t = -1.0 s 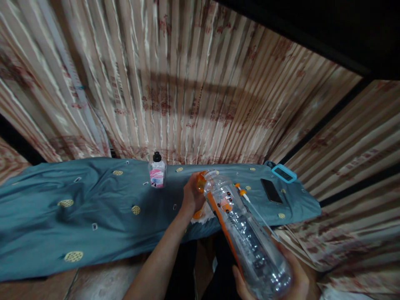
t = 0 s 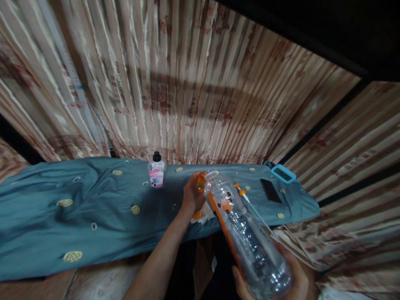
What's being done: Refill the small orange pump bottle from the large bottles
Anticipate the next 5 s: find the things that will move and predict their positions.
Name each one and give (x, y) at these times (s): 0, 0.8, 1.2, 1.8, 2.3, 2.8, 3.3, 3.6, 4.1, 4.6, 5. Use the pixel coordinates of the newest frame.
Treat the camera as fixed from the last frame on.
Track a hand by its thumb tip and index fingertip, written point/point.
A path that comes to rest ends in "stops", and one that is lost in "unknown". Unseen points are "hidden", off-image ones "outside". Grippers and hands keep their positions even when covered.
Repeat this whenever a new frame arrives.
right hand: (237, 263)/(287, 248) (238, 265)/(286, 245) (238, 263)/(289, 241) (239, 260)/(290, 242) (241, 260)/(293, 243) (239, 261)/(291, 242) (240, 263)/(289, 245) (238, 264)/(287, 247) (238, 264)/(288, 246) (241, 264)/(285, 246) (240, 263)/(281, 247)

